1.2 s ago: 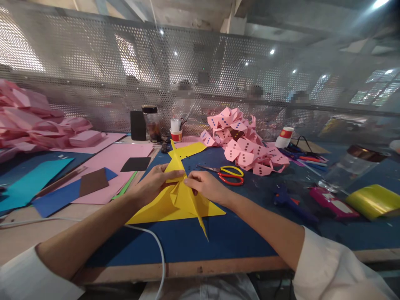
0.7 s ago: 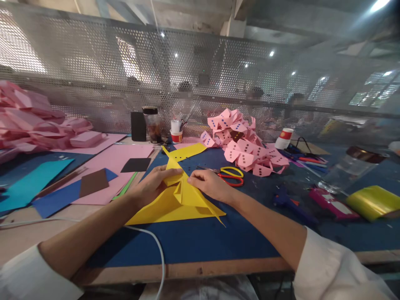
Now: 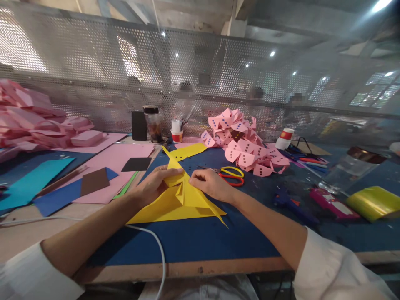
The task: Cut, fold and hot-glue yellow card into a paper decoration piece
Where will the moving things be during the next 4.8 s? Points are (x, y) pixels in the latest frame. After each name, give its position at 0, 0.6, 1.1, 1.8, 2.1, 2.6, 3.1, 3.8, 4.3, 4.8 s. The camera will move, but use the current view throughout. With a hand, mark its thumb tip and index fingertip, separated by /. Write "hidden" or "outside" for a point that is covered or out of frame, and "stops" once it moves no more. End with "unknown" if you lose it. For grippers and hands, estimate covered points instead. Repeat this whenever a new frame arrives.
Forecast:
folded yellow card piece: (186, 188) (186, 189) (186, 188) (185, 187) (186, 187) (185, 188) (186, 181) (183, 169) (180, 167) (176, 166)
left hand: (183, 175)/(178, 173) (182, 175)/(177, 173) (183, 175)/(179, 173) (183, 174)/(181, 173) (183, 175)/(181, 173) (183, 174)/(182, 171) (187, 174)/(184, 176) (188, 174)/(191, 171) (189, 174)/(189, 172) (188, 174)/(187, 173)
right hand: (189, 179)/(196, 187) (189, 179)/(195, 186) (188, 178)/(196, 186) (187, 178)/(196, 185) (187, 178)/(197, 186) (187, 178)/(197, 186) (188, 175)/(198, 182) (189, 170)/(199, 179) (187, 175)/(193, 182) (186, 177)/(193, 185)

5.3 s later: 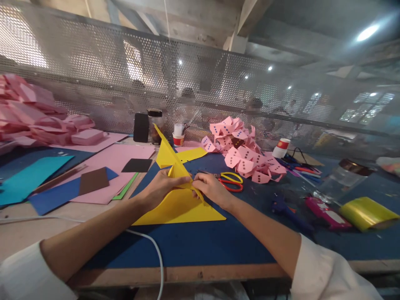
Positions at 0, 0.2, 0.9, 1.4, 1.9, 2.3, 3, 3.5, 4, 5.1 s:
right hand: (193, 184)/(195, 189) (193, 185)/(195, 189) (189, 178)/(190, 181) (190, 178)/(191, 177) (187, 179)/(192, 181) (187, 181)/(195, 181) (188, 180)/(187, 180) (187, 180)/(189, 188) (189, 182)/(194, 190) (183, 187)/(186, 193)

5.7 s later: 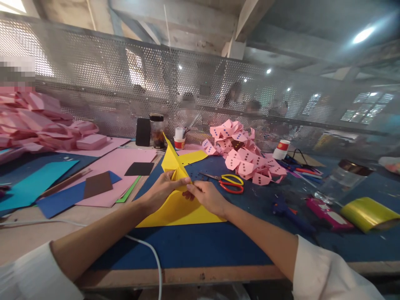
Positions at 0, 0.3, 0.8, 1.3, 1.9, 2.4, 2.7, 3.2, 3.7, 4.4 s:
folded yellow card piece: (176, 166) (176, 166) (182, 170) (186, 172) (181, 187) (181, 192) (181, 202) (182, 205) stops
left hand: (192, 181)/(190, 189) (192, 182)/(191, 190) (199, 195)/(190, 193) (201, 200)/(193, 197) (188, 173)/(189, 173) (188, 173)/(189, 173) (193, 184)/(192, 184) (193, 183)/(194, 185) stops
right hand: (185, 186)/(185, 197) (187, 186)/(186, 199) (190, 178)/(192, 181) (191, 179)/(195, 184) (185, 188)/(191, 191) (184, 186)/(190, 192) (191, 176)/(191, 176) stops

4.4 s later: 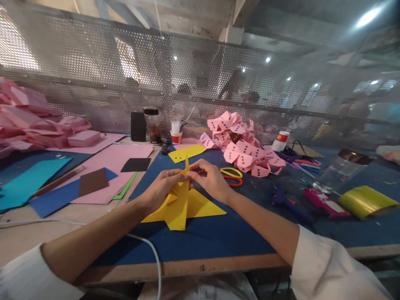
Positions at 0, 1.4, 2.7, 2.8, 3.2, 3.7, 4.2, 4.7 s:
left hand: (191, 178)/(192, 182) (193, 180)/(193, 176) (199, 193)/(195, 188) (199, 192)/(196, 188) (199, 192)/(198, 186) (197, 193)/(195, 187) (198, 194)/(192, 188) (200, 189)/(194, 187)
right hand: (188, 172)/(188, 173) (193, 173)/(189, 176) (187, 177)/(197, 186) stops

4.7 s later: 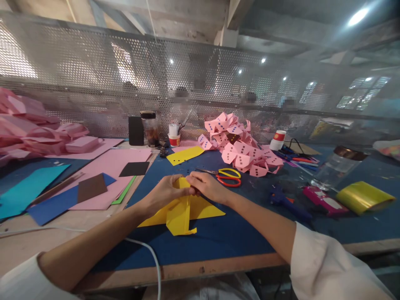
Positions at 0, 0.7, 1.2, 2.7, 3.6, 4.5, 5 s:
folded yellow card piece: (179, 208) (176, 208) (177, 206) (178, 202) (187, 176) (190, 178) (192, 174)
left hand: (198, 191)/(192, 189) (190, 177)/(189, 189) (188, 176)/(184, 188) (184, 173)/(178, 185) (176, 163)/(181, 167) (177, 164)/(179, 160) (183, 168)/(179, 176)
right hand: (186, 177)/(194, 188) (186, 180)/(191, 189) (183, 184)/(191, 190) (179, 192)/(192, 198) (195, 174)/(190, 176) (200, 170)/(195, 172) (206, 154)/(198, 166)

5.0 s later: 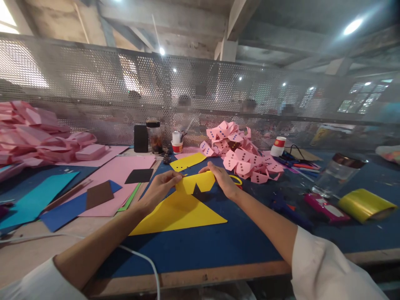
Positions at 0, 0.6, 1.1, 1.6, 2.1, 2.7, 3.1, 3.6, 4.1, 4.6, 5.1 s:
folded yellow card piece: (196, 182) (191, 177) (177, 169) (177, 169) (176, 169) (174, 165) (173, 164) (171, 163) (171, 164) (170, 166) (174, 170)
red and yellow scissors: (236, 182) (236, 182) (236, 182) (223, 183) (228, 181) (237, 208) stops
blue hot glue gun: (287, 208) (287, 208) (287, 208) (287, 208) (287, 208) (287, 208) (287, 208) (287, 205) (255, 168) (211, 170) (211, 174)
left hand: (186, 176)/(182, 183) (177, 170)/(177, 176) (165, 165)/(164, 170) (164, 166)/(163, 170) (164, 166)/(163, 169) (161, 165)/(162, 167) unknown
right hand: (208, 162)/(201, 174) (211, 161)/(206, 167) (211, 167)/(210, 170) (229, 182)/(225, 178) (233, 186)/(231, 180) (259, 201)/(255, 194) (299, 218)/(295, 207) (296, 211)/(291, 199) (246, 177)/(242, 174) (207, 177)/(210, 179) (204, 182)/(209, 185)

